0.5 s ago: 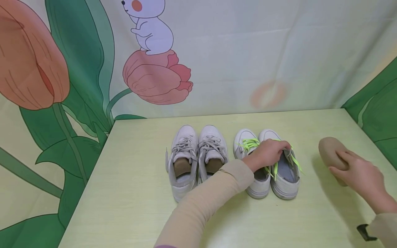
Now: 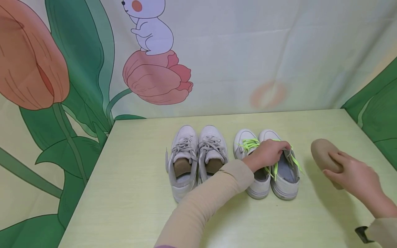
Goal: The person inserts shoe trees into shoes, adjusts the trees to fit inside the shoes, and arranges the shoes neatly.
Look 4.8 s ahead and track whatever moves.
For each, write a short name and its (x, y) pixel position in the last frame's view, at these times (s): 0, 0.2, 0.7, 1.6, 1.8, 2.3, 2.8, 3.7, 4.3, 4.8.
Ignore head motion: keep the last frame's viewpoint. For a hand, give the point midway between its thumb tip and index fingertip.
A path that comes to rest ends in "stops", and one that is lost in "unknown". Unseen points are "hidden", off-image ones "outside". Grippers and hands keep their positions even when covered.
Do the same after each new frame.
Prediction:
brown shoe tree: (327, 158) (324, 160) (316, 164) (299, 173) (296, 173) (292, 171) (292, 170) (290, 169) (288, 169) (286, 170)
right hand: (306, 156) (304, 158) (298, 162) (284, 170) (281, 170) (278, 167) (276, 166) (279, 172) (276, 171) (273, 172)

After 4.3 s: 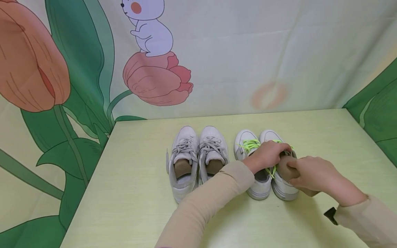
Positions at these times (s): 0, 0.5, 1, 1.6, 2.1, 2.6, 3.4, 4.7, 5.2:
left hand: (271, 149) (271, 149) (272, 149) (272, 149) (272, 149) (273, 151) (261, 158) (254, 157) (268, 146)
right hand: (276, 172) (274, 172) (271, 170) (268, 168) (271, 165) stops

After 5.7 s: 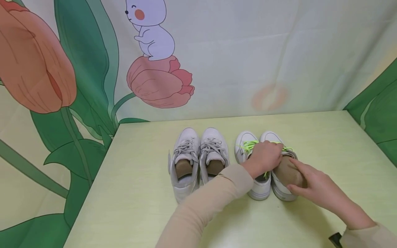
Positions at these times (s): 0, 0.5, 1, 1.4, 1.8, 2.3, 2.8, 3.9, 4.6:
brown shoe tree: (288, 172) (288, 172) (287, 171) (286, 170) (286, 170) (285, 169) (286, 169) (283, 166) (281, 165)
right hand: (273, 167) (273, 167) (273, 167) (272, 166) (272, 165) (272, 163) (272, 163) (269, 159) (268, 157)

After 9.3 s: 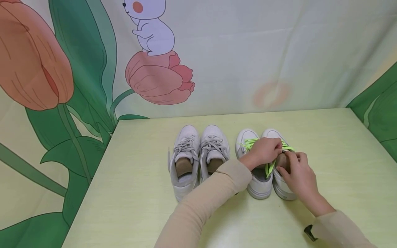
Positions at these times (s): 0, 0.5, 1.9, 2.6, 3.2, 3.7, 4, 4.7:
right hand: (268, 156) (268, 156) (279, 149) (280, 149) (279, 153) (271, 155) stops

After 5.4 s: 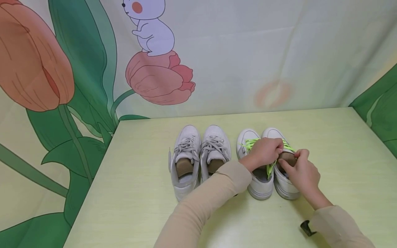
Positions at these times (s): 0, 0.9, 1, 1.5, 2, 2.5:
right hand: (275, 154) (280, 151) (284, 151) (281, 153) stops

